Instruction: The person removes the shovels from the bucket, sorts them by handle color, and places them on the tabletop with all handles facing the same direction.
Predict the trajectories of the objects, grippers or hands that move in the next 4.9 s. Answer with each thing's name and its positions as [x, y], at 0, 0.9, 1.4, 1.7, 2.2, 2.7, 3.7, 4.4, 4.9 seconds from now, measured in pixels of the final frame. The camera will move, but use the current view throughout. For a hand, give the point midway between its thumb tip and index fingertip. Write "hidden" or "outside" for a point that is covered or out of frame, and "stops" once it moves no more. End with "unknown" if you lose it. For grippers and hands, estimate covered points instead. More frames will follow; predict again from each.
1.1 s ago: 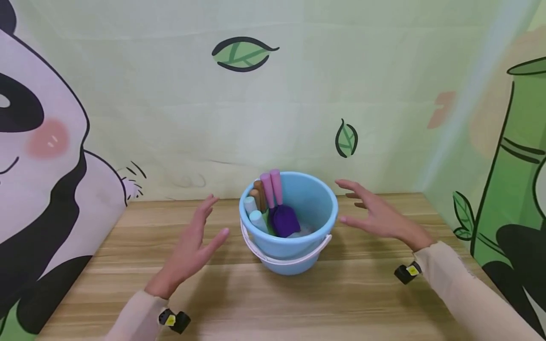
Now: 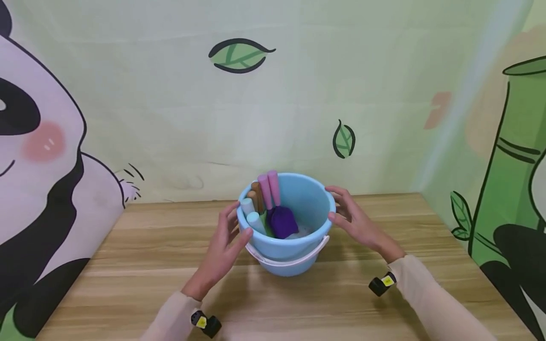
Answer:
light blue plastic bucket: [286, 227] [287, 227] [286, 227] [286, 226] [278, 226] [267, 225] [234, 221] [208, 221] [194, 222]
left hand: [246, 212] [245, 212] [245, 211] [245, 212] [238, 212] [227, 212] [194, 208] [169, 208] [155, 210]
right hand: [319, 199] [320, 198] [320, 198] [320, 198] [313, 198] [302, 197] [270, 190] [247, 190] [234, 190]

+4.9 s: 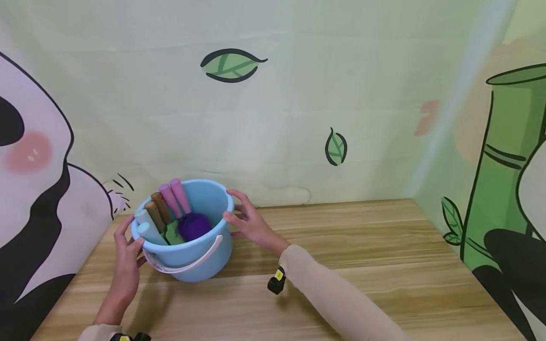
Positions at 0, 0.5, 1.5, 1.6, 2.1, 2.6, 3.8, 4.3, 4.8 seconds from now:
light blue plastic bucket: [186, 232] [182, 233] [182, 233] [181, 233] [182, 234] [177, 237] [169, 247] stops
left hand: [145, 220] [139, 220] [139, 221] [139, 221] [139, 223] [136, 227] [125, 242] stops
right hand: [227, 199] [222, 199] [222, 200] [221, 199] [221, 199] [217, 200] [212, 208] [212, 206] [198, 195]

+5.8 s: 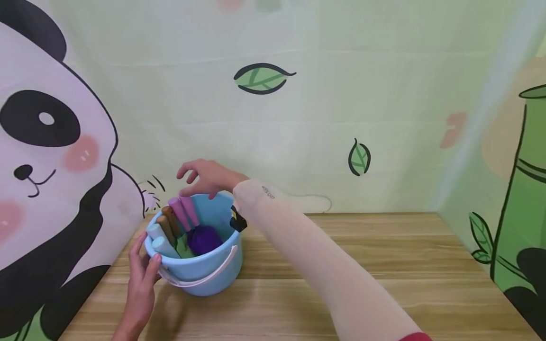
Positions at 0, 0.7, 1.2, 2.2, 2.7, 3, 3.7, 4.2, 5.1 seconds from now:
purple square shovel with pink handle: [198, 225] [198, 225] [196, 224] [199, 224] [205, 224] [205, 223] [202, 210] [199, 192] [246, 163]
right hand: [183, 186] [186, 193] [186, 197] [188, 198] [190, 198] [190, 198] [192, 179] [194, 159] [247, 128]

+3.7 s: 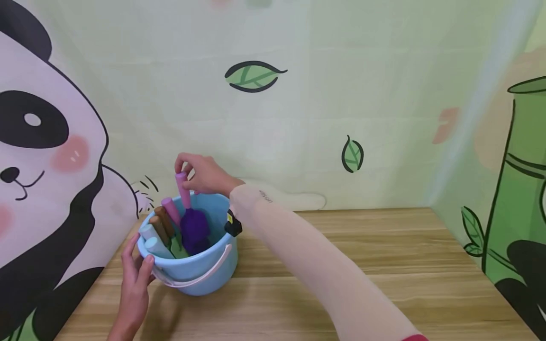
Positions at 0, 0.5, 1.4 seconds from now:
purple square shovel with pink handle: [189, 210] [190, 191] [239, 161]
right hand: [185, 179] [186, 158] [238, 126]

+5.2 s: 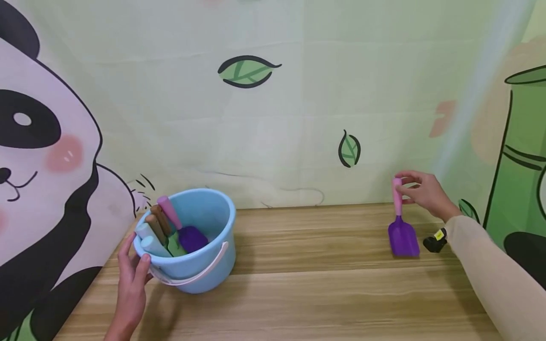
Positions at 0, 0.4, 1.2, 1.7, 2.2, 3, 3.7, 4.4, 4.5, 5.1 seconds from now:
purple square shovel with pink handle: [399, 218] [403, 226] [405, 241] [409, 245] [411, 250] [410, 254] stops
right hand: [381, 181] [384, 190] [382, 203] [384, 208] [383, 215] [382, 218] [382, 219] [385, 216] [385, 214] [383, 204]

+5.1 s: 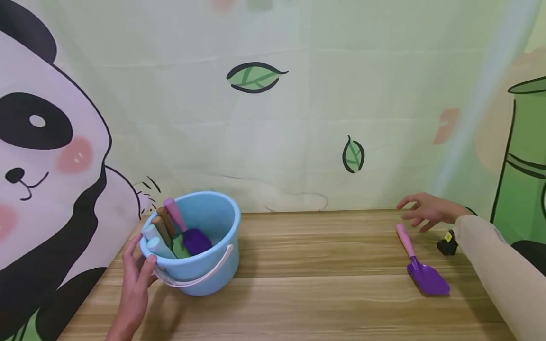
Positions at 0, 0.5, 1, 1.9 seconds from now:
right hand: [386, 209] [376, 197] [366, 185] [333, 172]

